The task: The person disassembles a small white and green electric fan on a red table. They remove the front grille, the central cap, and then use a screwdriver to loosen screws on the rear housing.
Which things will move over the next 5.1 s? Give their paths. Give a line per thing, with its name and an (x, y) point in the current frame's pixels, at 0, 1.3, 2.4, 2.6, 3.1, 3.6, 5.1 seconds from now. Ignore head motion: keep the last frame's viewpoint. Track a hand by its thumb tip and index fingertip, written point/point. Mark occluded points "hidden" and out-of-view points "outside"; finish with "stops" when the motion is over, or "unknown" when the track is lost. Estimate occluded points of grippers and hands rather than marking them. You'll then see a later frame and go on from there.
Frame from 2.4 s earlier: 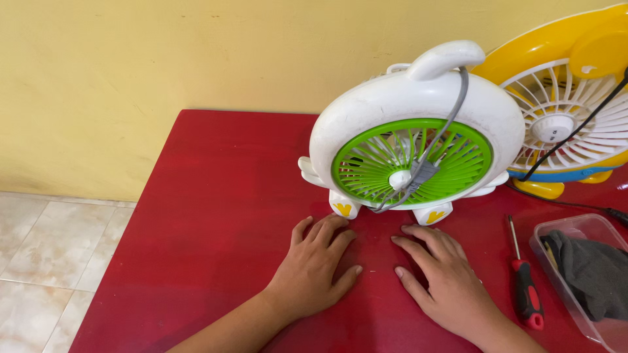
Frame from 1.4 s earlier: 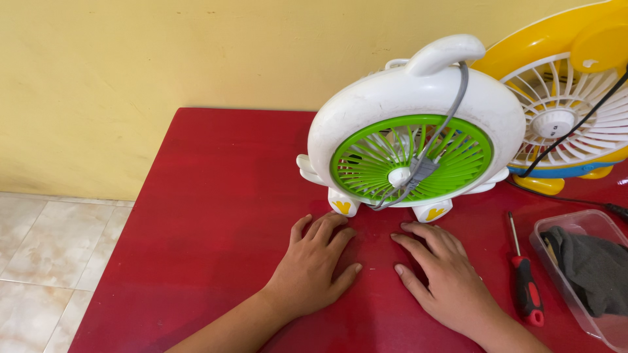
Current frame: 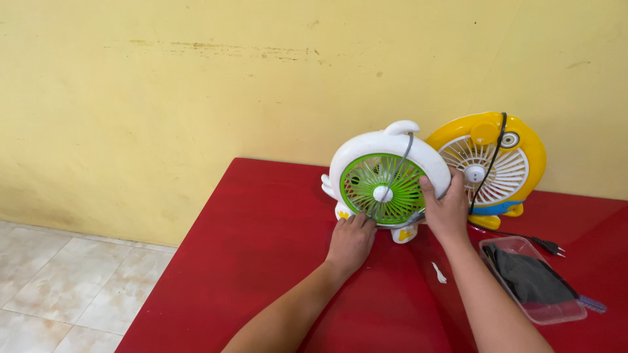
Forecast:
white and green fan: (385, 184) (387, 200) (391, 225) (389, 239) (395, 226) (386, 222) (387, 222)
white round fan cap: (383, 194) (383, 194) (383, 194) (383, 194) (383, 194) (383, 194) (389, 209)
gray power cord: (394, 176) (402, 139) (319, 168) (306, 181) (270, 196) (270, 212) (270, 212)
left hand: (375, 231)/(372, 226) (404, 149)/(395, 147) (319, 155)/(320, 145) (312, 183)/(313, 179) (276, 202)/(278, 188) (330, 207)/(331, 179) (386, 241)/(381, 183)
right hand: (422, 180)/(443, 170) (422, 184)/(452, 172) (437, 191)/(435, 191) (428, 204)/(426, 211) (440, 199)/(442, 194) (415, 193)/(426, 172) (388, 213)/(387, 197)

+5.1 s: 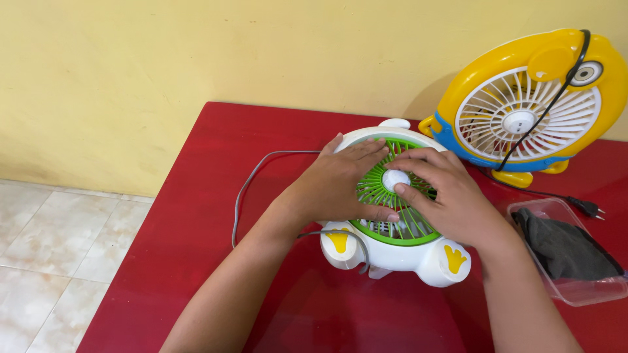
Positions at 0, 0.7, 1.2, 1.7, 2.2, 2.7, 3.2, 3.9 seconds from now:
white round fan cap: (395, 180) (401, 178) (405, 175) (403, 178) (406, 176) (404, 171) (401, 174) (399, 177)
left hand: (391, 226)/(387, 149) (393, 226)/(390, 151) (394, 226)/(390, 150) (395, 225)/(387, 150) (394, 223)/(388, 164) (392, 221)/(386, 153) (389, 223)/(382, 170) (388, 221)/(380, 173)
right hand: (396, 191)/(394, 168) (391, 190)/(407, 168) (393, 189)/(405, 170) (398, 191)/(402, 168) (403, 189)/(410, 167) stops

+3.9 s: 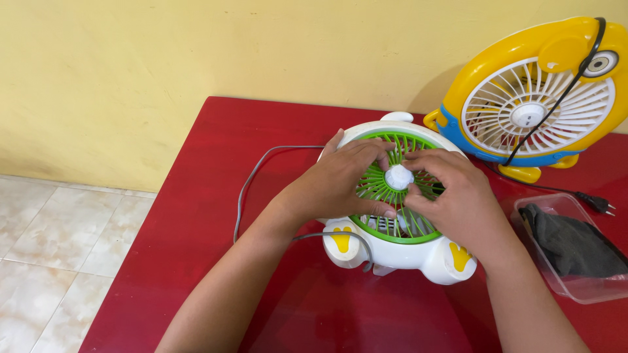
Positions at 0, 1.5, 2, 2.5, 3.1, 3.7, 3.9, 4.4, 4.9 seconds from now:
left hand: (390, 220)/(382, 171) (390, 223)/(386, 169) (391, 222)/(384, 170) (394, 223)/(391, 168) (393, 225)/(388, 170) (395, 226)/(387, 152) stops
right hand: (409, 190)/(410, 167) (407, 192)/(405, 166) (408, 195)/(401, 168) (406, 191)/(405, 164) (408, 190)/(405, 165) (398, 192)/(399, 167) (405, 192)/(394, 166) (396, 190)/(406, 167) (407, 190)/(397, 167)

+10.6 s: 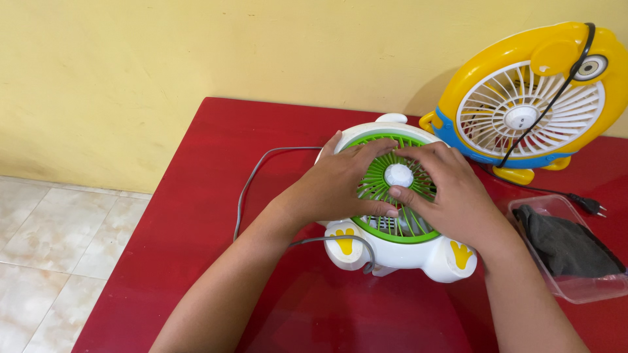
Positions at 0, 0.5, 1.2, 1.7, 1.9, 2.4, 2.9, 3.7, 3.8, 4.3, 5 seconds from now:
white round fan cap: (398, 176) (398, 177) (398, 177) (399, 176) (399, 176) (399, 175) (417, 158) hidden hidden hidden hidden
left hand: (396, 220)/(394, 146) (396, 222)/(395, 146) (395, 220)/(394, 145) (395, 220)/(394, 146) (395, 218)/(394, 145) (397, 218)/(394, 144) (394, 217)/(396, 160) (394, 220)/(395, 168) (395, 212)/(394, 169) (388, 213)/(394, 172) (391, 240)/(402, 169)
right hand: (394, 190)/(401, 156) (411, 189)/(393, 166) (412, 186)/(396, 164) (405, 186)/(409, 164) (422, 172)/(405, 151) (413, 180)/(401, 156) (417, 175)/(419, 148) (468, 201)/(453, 189) (460, 199)/(449, 202) (479, 184)/(475, 165) (523, 183)/(523, 157)

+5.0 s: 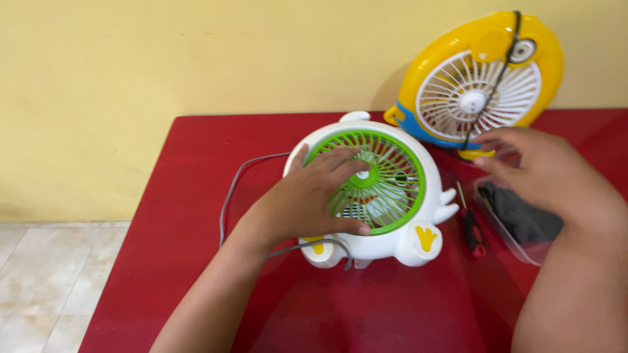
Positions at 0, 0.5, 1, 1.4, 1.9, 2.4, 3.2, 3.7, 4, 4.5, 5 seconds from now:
dark gray cloth: (522, 216) (504, 213) (523, 181) (550, 173) (542, 192) stops
left hand: (364, 238)/(366, 169) (362, 240)/(363, 171) (361, 237)/(364, 170) (359, 236)/(364, 169) (352, 238)/(359, 169) (357, 236)/(368, 173) (351, 213)/(339, 174) (353, 214)/(341, 168) (352, 211)/(340, 166) (353, 211)/(363, 163) (355, 220)/(365, 176)
right hand: (481, 166)/(478, 141) (499, 224)/(504, 200) (556, 172)/(552, 167) (584, 171)/(587, 172) (426, 218)/(423, 191) (417, 214)/(416, 190) (466, 187)/(470, 177) (452, 224)/(445, 204) (444, 222)/(440, 209) (440, 223)/(438, 207) (438, 221)/(437, 204)

